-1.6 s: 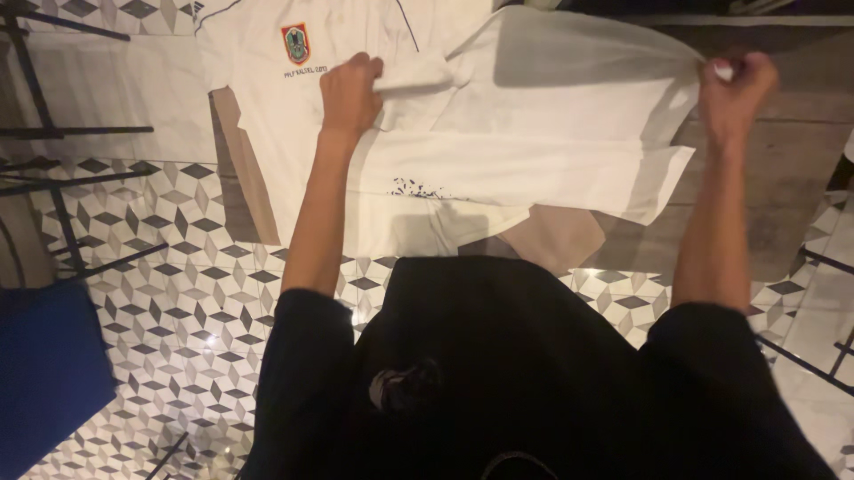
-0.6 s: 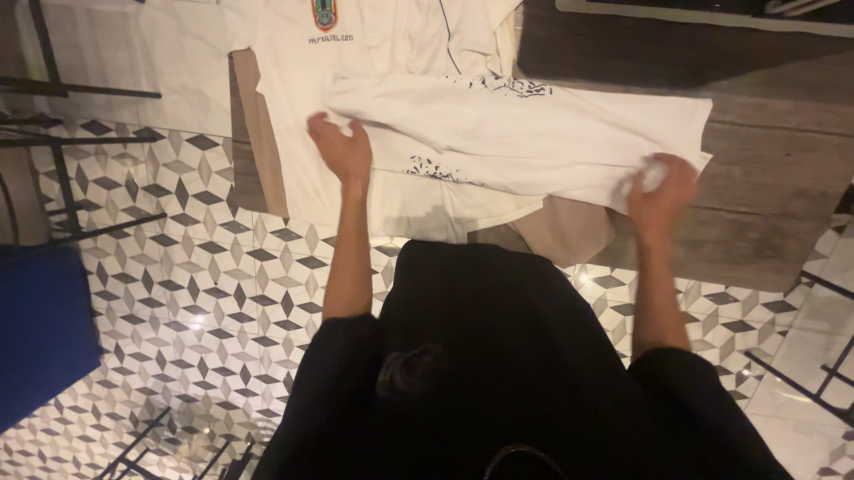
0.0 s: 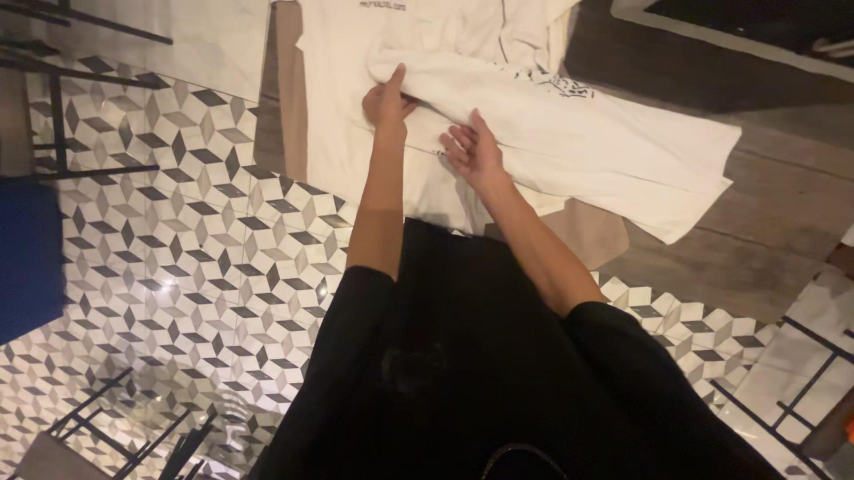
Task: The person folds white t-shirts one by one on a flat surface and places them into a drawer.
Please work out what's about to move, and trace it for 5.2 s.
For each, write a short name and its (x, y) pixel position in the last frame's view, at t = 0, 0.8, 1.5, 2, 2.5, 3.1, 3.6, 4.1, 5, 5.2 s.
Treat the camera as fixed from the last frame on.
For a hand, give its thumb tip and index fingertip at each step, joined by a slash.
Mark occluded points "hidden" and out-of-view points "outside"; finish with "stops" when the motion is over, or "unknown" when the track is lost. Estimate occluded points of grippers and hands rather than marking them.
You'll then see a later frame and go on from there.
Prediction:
white t-shirt with red and black print: (554, 133) (535, 148) (528, 142) (567, 149) (630, 146) (630, 146) (630, 146) (630, 146) (590, 127) (595, 127)
left hand: (399, 66)/(396, 81) (395, 119)/(374, 114) (386, 127)/(381, 130) (398, 126)/(392, 105) (464, 133)/(457, 94) (474, 118)/(478, 78) (633, 151)/(676, 119) (708, 144)/(745, 120) (706, 157)/(713, 159) (714, 154)/(716, 160)
right hand: (471, 115)/(455, 127) (447, 111)/(459, 93) (395, 83)/(403, 56) (433, 107)/(435, 75) (555, 162)/(579, 134) (611, 173)/(642, 148) (680, 191)/(723, 191) (683, 186)/(719, 178) (672, 207)/(678, 213) (686, 208)/(699, 215)

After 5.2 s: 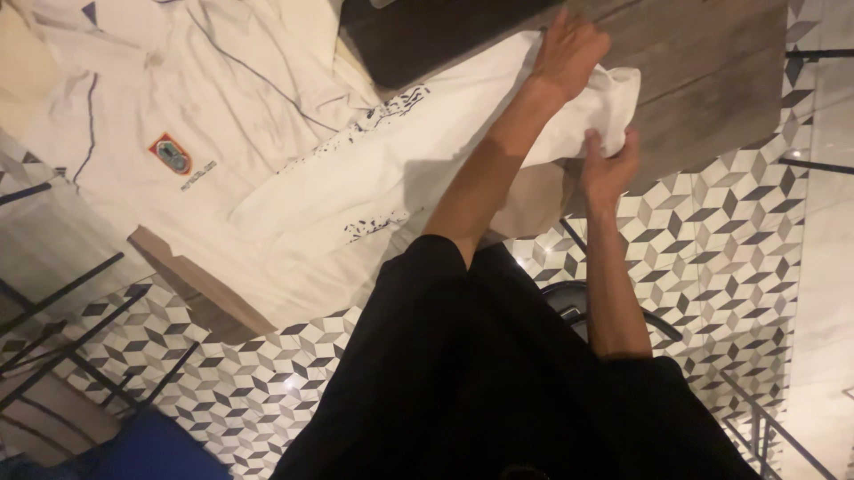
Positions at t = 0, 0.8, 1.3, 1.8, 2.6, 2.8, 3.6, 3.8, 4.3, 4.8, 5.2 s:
white t-shirt with red and black print: (427, 153) (419, 227) (473, 220) (433, 203) (433, 203) (433, 203) (433, 203) (428, 193) (442, 175) (445, 179) (463, 175)
left hand: (585, 52)/(591, 56) (535, 100)/(542, 105) (503, 142)/(518, 141) (494, 166)/(523, 128) (487, 195)/(489, 160) (456, 208)/(449, 178) (397, 248)/(360, 270) (397, 221)/(367, 238) (410, 201)/(399, 200) (416, 211)/(419, 220) (442, 229)/(434, 219)
right hand: (589, 132)/(609, 128) (554, 198)/(570, 196) (530, 220)/(545, 213) (532, 186)/(545, 165) (500, 180)/(530, 140) (504, 178)/(534, 137) (410, 173)/(381, 144) (389, 172)/(358, 144) (403, 170)/(381, 150) (415, 170)/(399, 159) (440, 135)/(419, 127)

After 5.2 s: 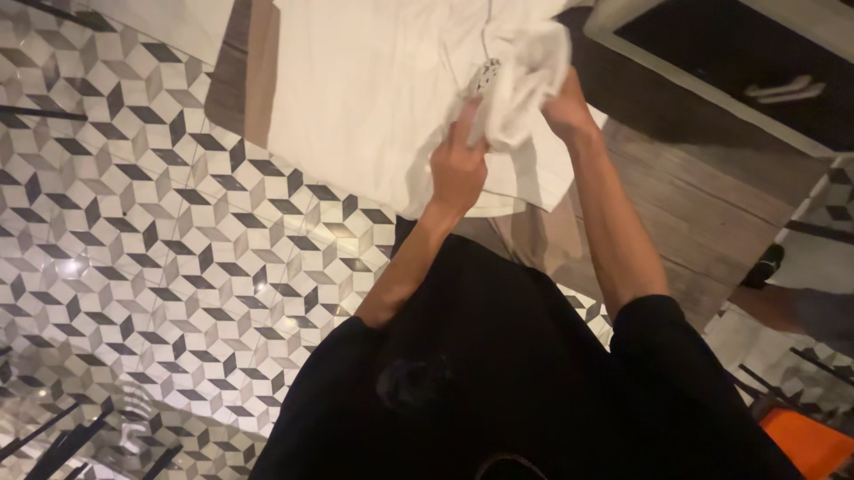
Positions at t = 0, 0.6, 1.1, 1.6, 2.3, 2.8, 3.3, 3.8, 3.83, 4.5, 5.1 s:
white t-shirt with red and black print: (527, 113) (509, 129) (520, 139) (523, 146) (545, 150) (545, 150) (545, 150) (545, 150) (545, 150) (545, 150) (531, 159)
left hand: (475, 138)/(480, 124) (466, 149)/(444, 113) (453, 156)/(437, 141) (466, 161)/(461, 162) (533, 163)/(553, 125) (548, 121)/(561, 80) (508, 181)/(519, 147) (529, 166)/(535, 128) (531, 166)/(538, 128) (525, 165)/(532, 127) (541, 142)/(544, 93)
right hand: (517, 89)/(512, 69) (573, 124)/(578, 118) (552, 164)/(569, 149) (525, 132)/(549, 99) (543, 158)/(572, 125) (548, 161)/(577, 125) (552, 164)/(579, 132) (540, 164)/(566, 129) (537, 164)/(562, 129) (530, 188)/(567, 160) (556, 210)/(577, 197)

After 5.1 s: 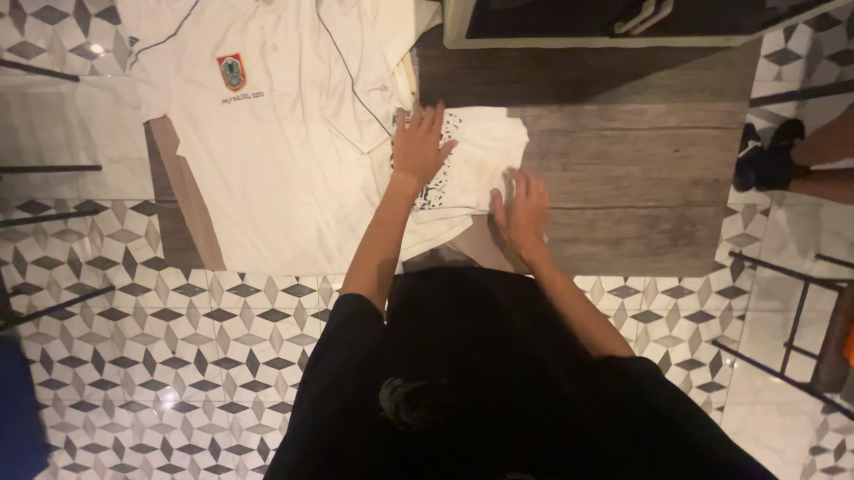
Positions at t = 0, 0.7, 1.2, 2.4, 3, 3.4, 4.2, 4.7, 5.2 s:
white t-shirt with red and black print: (460, 160) (454, 157) (440, 145) (467, 145) stops
dark cabinet door with cream handle: (547, 19) (547, 19) (547, 19) (547, 19) (547, 19) (547, 19) (547, 19) outside outside
dark cabinet door with cream handle: (707, 16) (707, 16) (707, 16) (707, 16) (707, 16) (707, 16) (707, 16) outside outside
left hand: (456, 142)/(437, 102) (440, 142)/(427, 121) (422, 150)/(389, 133) (452, 128)/(454, 94) (461, 154)/(459, 118) (465, 156)/(462, 121) (512, 100)/(514, 71) outside (643, 37)/(630, 23)
right hand: (494, 194)/(508, 174) (476, 188)/(471, 198) (468, 165)/(460, 162) (479, 172)/(494, 139) (469, 157)/(476, 116) (484, 125)/(505, 83) (644, 61)/(653, 45) outside (691, 17)/(666, 10)

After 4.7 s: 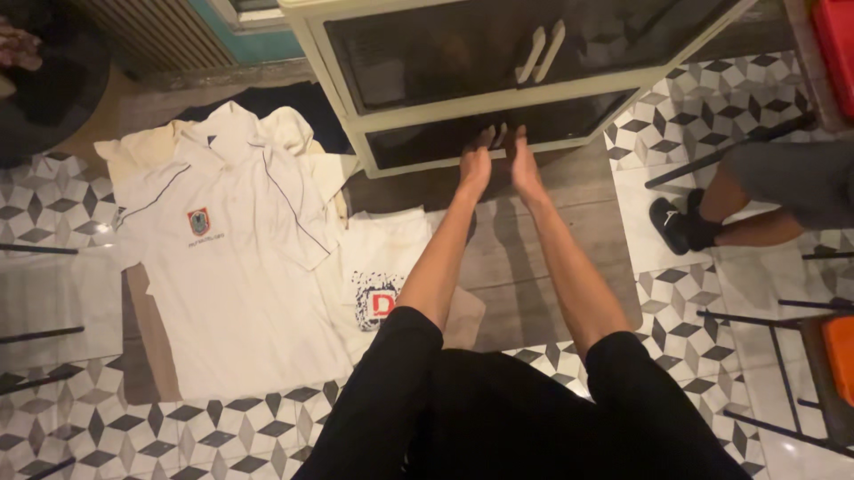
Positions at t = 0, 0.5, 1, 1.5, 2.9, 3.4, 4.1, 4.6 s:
white t-shirt with red and black print: (384, 267) (384, 267) (384, 267) (404, 272) (453, 322) (446, 197) (438, 133) (425, 134)
dark cabinet door with cream handle: (427, 143) (429, 143) (407, 196) (374, 201) stops
dark cabinet door with cream handle: (563, 120) (573, 118) (612, 146) (592, 146) stops
left hand: (486, 132)/(490, 129) (496, 170)/(487, 162) (444, 279)/(426, 253) (385, 300)/(351, 278) (431, 350)/(436, 314) (431, 234)/(413, 197) (415, 128)/(408, 120) (437, 165)/(419, 144)
right hand: (526, 130)/(520, 122) (524, 152)/(513, 150) (612, 229)/(606, 208) (508, 271)/(521, 261) (470, 314)/(470, 312) (475, 209)/(476, 179) (444, 114)/(448, 110) (449, 147)/(448, 124)

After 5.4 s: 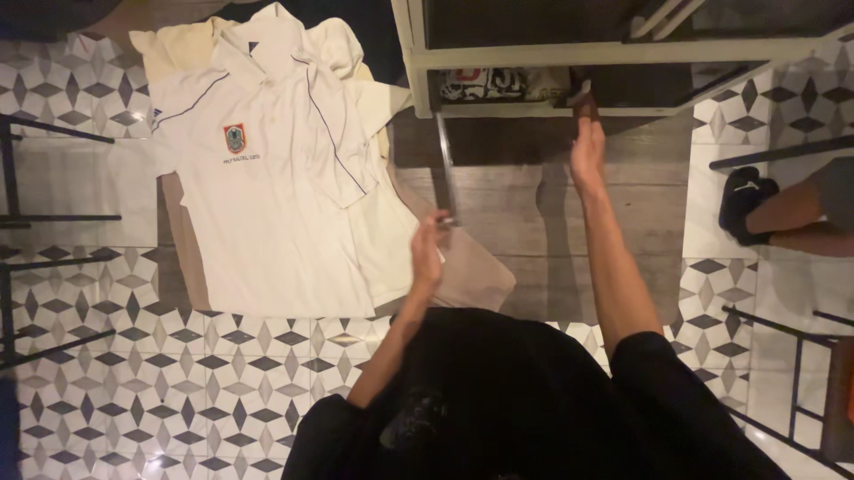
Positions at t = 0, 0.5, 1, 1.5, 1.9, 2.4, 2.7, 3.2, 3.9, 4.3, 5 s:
white polo shirt with orange crest: (274, 160) (274, 160) (274, 160) (274, 160) (274, 160) (290, 186) (316, 230) (396, 295) (518, 307) (431, 270) (375, 193)
dark cabinet door with cream handle: (444, 163) (490, 105) (470, 93) (440, 124) stops
dark cabinet door with cream handle: (643, 88) (660, 86) (616, 88) (639, 116) stops
left hand: (431, 219)/(447, 210) (546, 170)/(539, 141) (554, 133)/(536, 96) (394, 172)/(375, 151) (380, 189)/(356, 163) (324, 189)/(335, 178) (406, 275)/(410, 257) (462, 395)/(478, 381) (448, 347)/(453, 324) (355, 277)/(357, 265) (328, 246)/(334, 244)
right hand: (587, 114)/(589, 103) (608, 111)/(580, 98) (593, 111)/(561, 100) (503, 177)/(513, 159) (412, 269)/(413, 233) (425, 267)/(431, 238) (422, 263)/(435, 236) (488, 267)/(507, 253) (591, 270)/(613, 288) (479, 219)/(470, 210) (426, 265)/(450, 249)

